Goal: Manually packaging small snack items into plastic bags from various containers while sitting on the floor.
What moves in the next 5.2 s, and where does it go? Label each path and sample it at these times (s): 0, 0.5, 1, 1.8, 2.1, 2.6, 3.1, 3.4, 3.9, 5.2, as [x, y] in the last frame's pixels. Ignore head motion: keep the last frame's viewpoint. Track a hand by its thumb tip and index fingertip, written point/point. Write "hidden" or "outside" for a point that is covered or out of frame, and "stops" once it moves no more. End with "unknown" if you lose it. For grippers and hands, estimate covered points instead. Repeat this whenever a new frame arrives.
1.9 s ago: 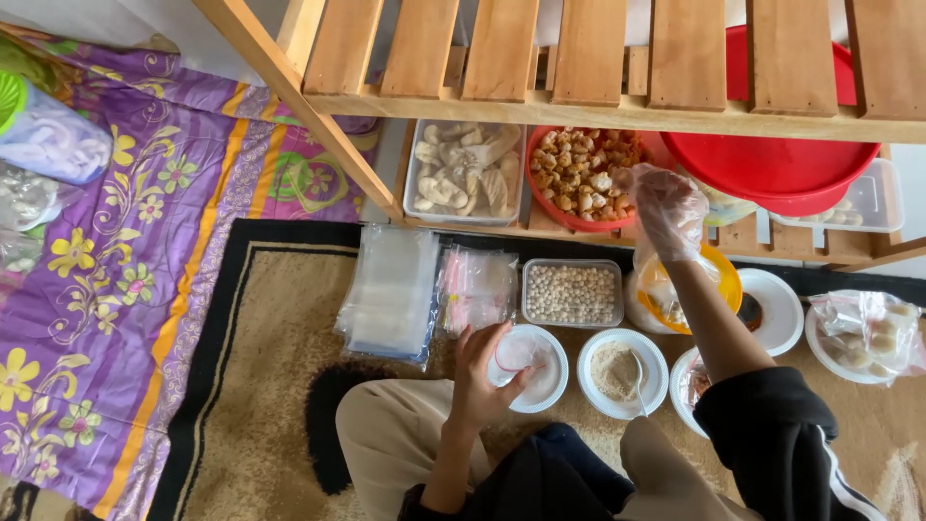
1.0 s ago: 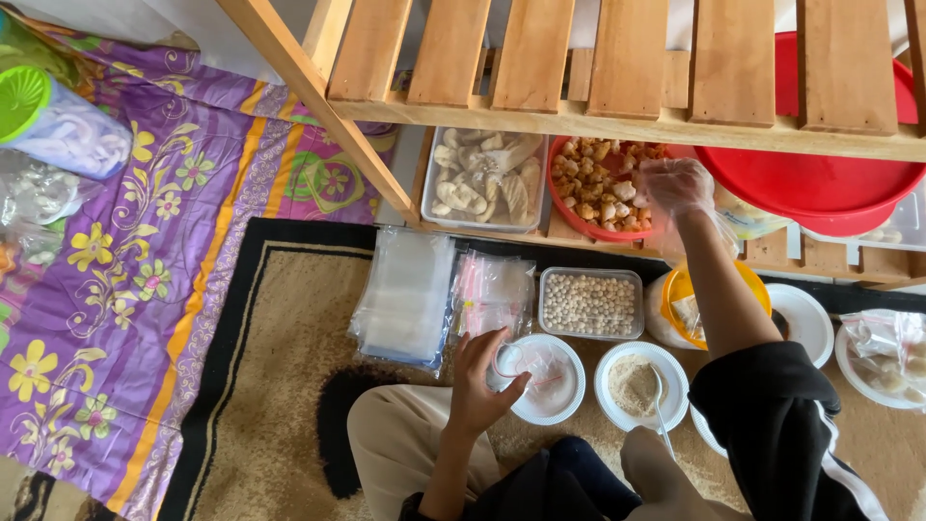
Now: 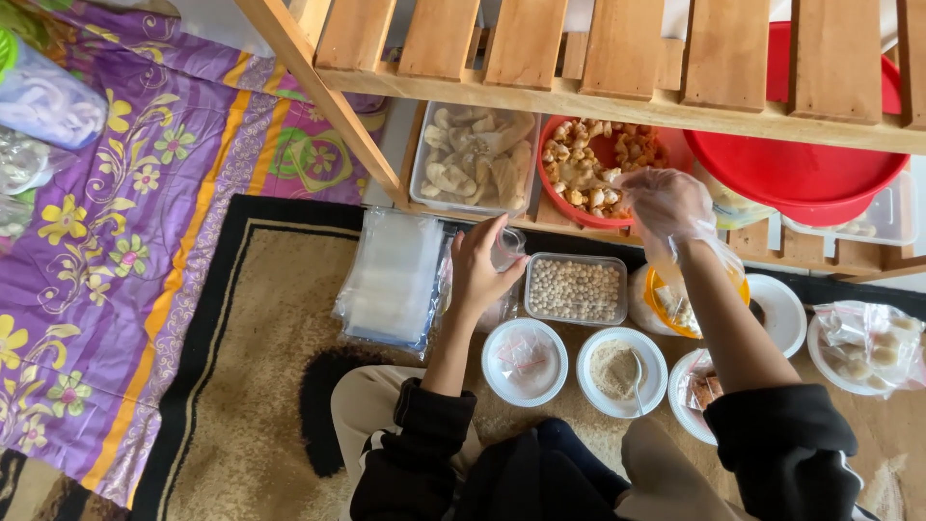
small clear zip bag: [506, 249] [539, 260] [554, 265] [533, 279] [528, 276] [527, 279] [524, 255] [542, 259] [578, 278] [569, 261]
small clear spoon: [608, 179] [573, 249] hidden hidden hidden [615, 147] [599, 215] [573, 249] hidden hidden
left hand: [528, 261]/[507, 214] [557, 277]/[537, 226] [569, 276]/[545, 232] [559, 294]/[524, 256] [551, 291]/[512, 268] [555, 292]/[520, 276] [557, 263]/[512, 220] [570, 271]/[530, 215] [610, 305]/[590, 227] [527, 259]/[526, 245]
right hand: [636, 193]/[618, 183] [616, 239]/[602, 238] [597, 252]/[610, 274] [646, 166]/[650, 168] [629, 162]/[627, 170] [632, 157]/[631, 162] [629, 220]/[628, 226] [642, 251]/[643, 265] [636, 262]/[630, 261] [669, 248]/[704, 271]

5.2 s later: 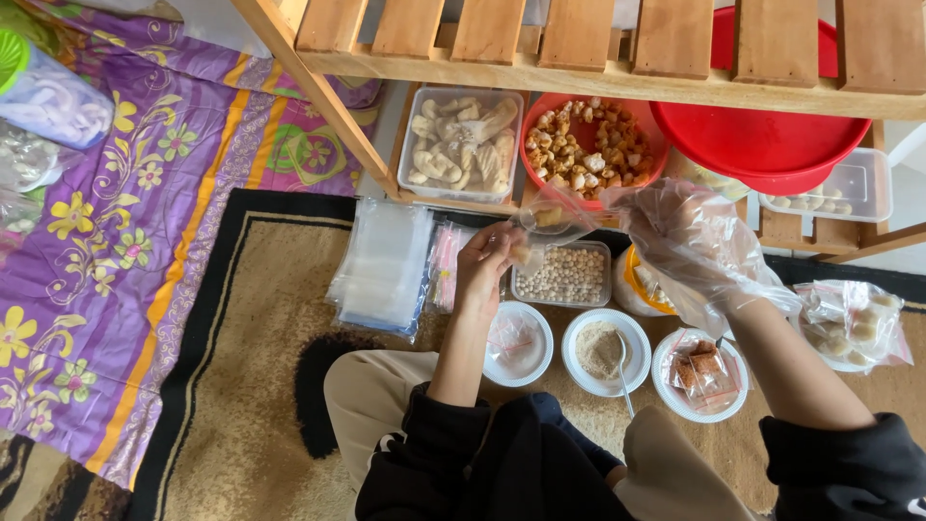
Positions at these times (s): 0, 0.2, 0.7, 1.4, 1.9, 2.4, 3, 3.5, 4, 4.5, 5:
small clear zip bag: [543, 232] [533, 228] [553, 231] [551, 230] [547, 236] [541, 240] [488, 227] [486, 226] [485, 230] [479, 232] [484, 225]
left hand: [507, 235]/[506, 223] [489, 225]/[489, 215] [504, 230]/[522, 214] [520, 238]/[545, 222] [529, 243]/[543, 228] [531, 246]/[527, 225] [469, 216]/[475, 211] [468, 207]/[478, 200] [467, 216]/[474, 207] [462, 217]/[469, 207] [460, 209]/[464, 202]
right hand: [630, 211]/[661, 229] [623, 220]/[647, 236] [613, 226]/[643, 246] [622, 212]/[645, 250] [616, 222]/[629, 229] [603, 228]/[617, 233] [631, 146]/[633, 159] [616, 113]/[623, 112] [614, 114]/[620, 110] [613, 126]/[623, 126] [613, 152]/[608, 149]

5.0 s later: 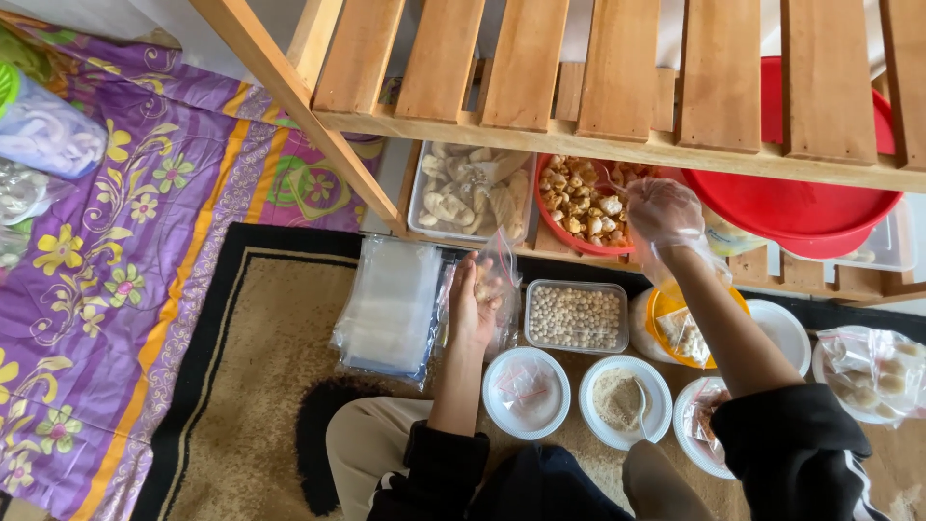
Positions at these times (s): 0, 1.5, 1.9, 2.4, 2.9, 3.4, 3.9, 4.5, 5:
small clear zip bag: [495, 278] [522, 286] [532, 294] [548, 306] [569, 319] [565, 305] [561, 308] [532, 298] [505, 291]
small clear spoon: [608, 179] [599, 259] [596, 304] [601, 310] [611, 309] hidden hidden [600, 254] [608, 174]
left hand: [470, 262]/[474, 253] [486, 281]/[488, 274] [494, 286]/[498, 278] [505, 290]/[511, 280] [520, 294]/[529, 283] [539, 308]/[529, 278] [549, 319]/[534, 284] [524, 317]/[509, 282] [503, 309]/[491, 279]
right hand: [628, 202]/[622, 198] [668, 282]/[648, 267] [675, 317]/[647, 303] [661, 301]/[700, 333] [652, 327]/[639, 315] [645, 319]/[662, 320] [681, 299]/[682, 320] [701, 289]/[712, 263] [633, 201]/[641, 198]

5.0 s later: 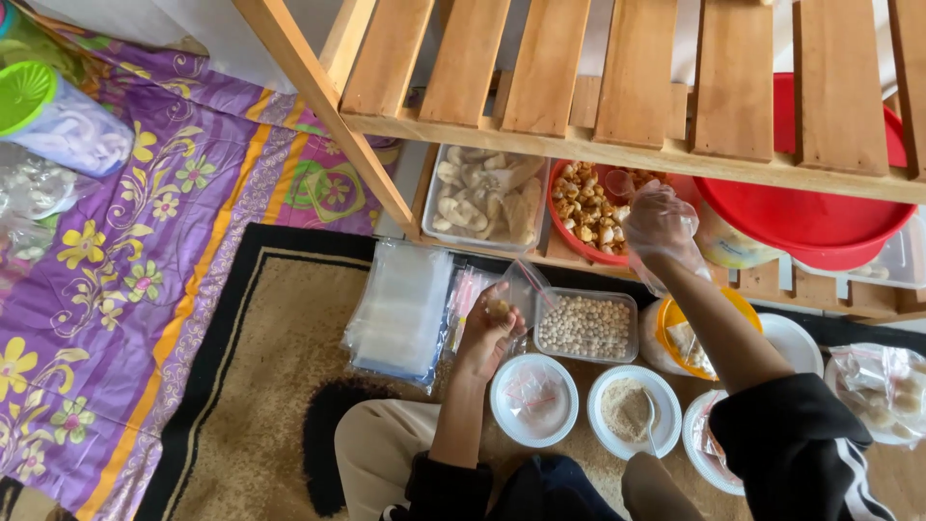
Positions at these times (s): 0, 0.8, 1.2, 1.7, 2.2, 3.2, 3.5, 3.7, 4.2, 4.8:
small clear zip bag: [517, 295] [512, 286] [523, 285] [528, 290] [547, 295] [608, 361] [602, 352] [594, 349] [604, 357] [605, 357]
small clear spoon: [621, 184] [619, 183] [618, 183] [625, 233] [629, 244] hidden hidden hidden hidden hidden
left hand: [514, 312]/[503, 284] [501, 303]/[492, 277] [506, 297]/[499, 272] [521, 313]/[504, 278] [537, 314]/[526, 286] [610, 362]/[587, 322] [600, 350]/[585, 335] [605, 352]/[589, 337] [577, 339]/[584, 337] [574, 335]/[582, 338]
right hand: [645, 210]/[653, 208] [638, 188]/[647, 184] [647, 207]/[637, 202] [660, 259]/[646, 247] [640, 269]/[642, 255] [648, 348]/[682, 364] [608, 370]/[636, 380] [590, 372]/[614, 379] [588, 373]/[606, 369] [601, 374]/[608, 371]

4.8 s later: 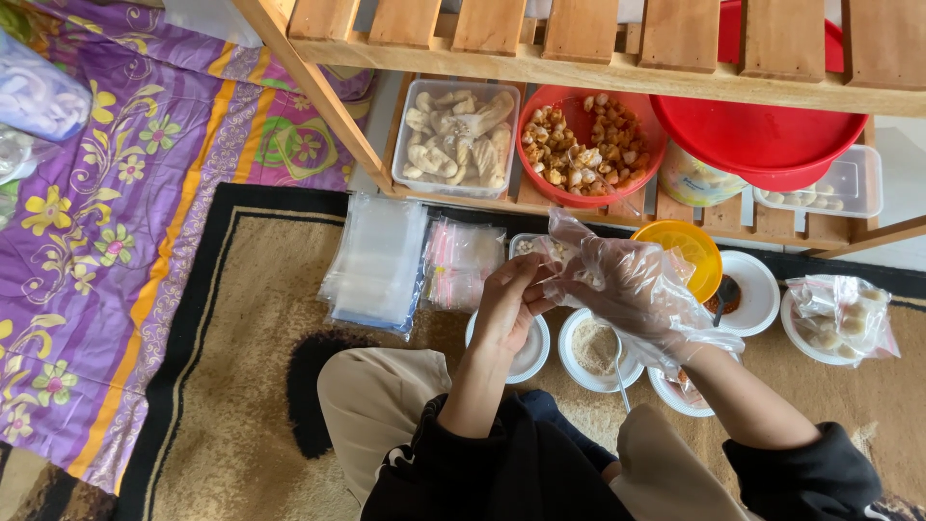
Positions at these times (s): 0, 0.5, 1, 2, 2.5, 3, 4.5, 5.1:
small clear zip bag: [561, 271] [559, 275] [560, 263] [525, 264] [520, 264] [502, 265] [471, 243] [468, 244]
small clear spoon: hidden hidden hidden hidden hidden hidden [593, 163] [572, 166]
left hand: [535, 257]/[543, 261] [542, 262]/[545, 264] [556, 275]/[554, 278] [484, 249]/[476, 228] [478, 253]/[478, 231] [459, 243]/[464, 234] [434, 226]/[439, 221] [437, 227]/[441, 224]
right hand: [552, 279]/[560, 277] [550, 288]/[557, 272] [571, 258]/[572, 250] [554, 288]/[530, 287] [550, 286]/[528, 289] [528, 278]/[529, 256] [607, 166]/[598, 164] [583, 171]/[574, 168]

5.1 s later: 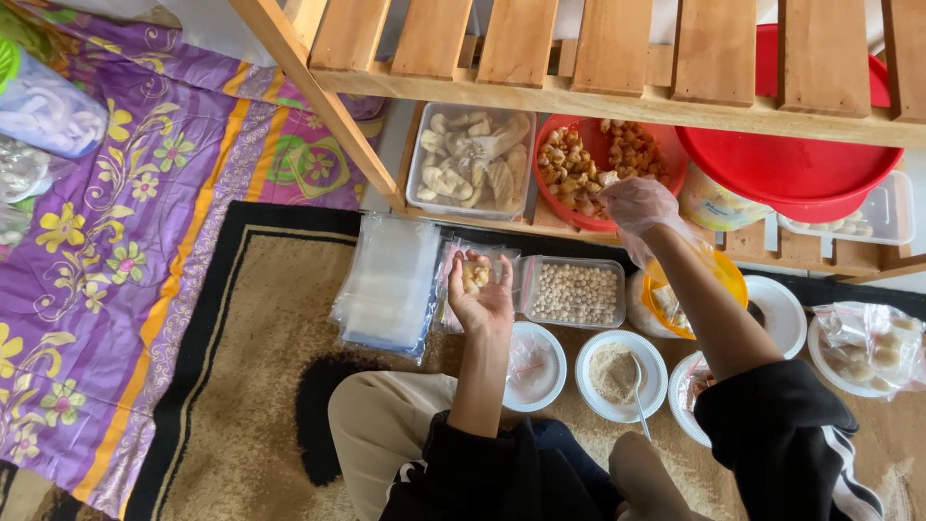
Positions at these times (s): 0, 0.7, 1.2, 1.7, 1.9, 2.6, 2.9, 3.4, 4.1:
small clear zip bag: [488, 276] [486, 279] [484, 278] [483, 278] [484, 273] [497, 269] [500, 270] [519, 275] [577, 274]
small clear spoon: [593, 194] [578, 187] [577, 191] [577, 194] [577, 196] [577, 277] [579, 281] [583, 292] hidden
left hand: [457, 260]/[460, 255] [457, 264]/[460, 259] [456, 264]/[460, 261] [450, 265]/[455, 262] [450, 255]/[452, 252] [455, 253]/[461, 250] [460, 252]/[466, 250] [474, 253]/[479, 250] [562, 281]/[530, 229]
right hand: [604, 199]/[594, 196] [597, 201]/[593, 200] [603, 205]/[594, 206] [592, 200]/[576, 204] [593, 207]/[581, 203] [626, 285]/[606, 278] [626, 285]/[607, 281] [624, 291]/[614, 294] [659, 275]/[630, 272]

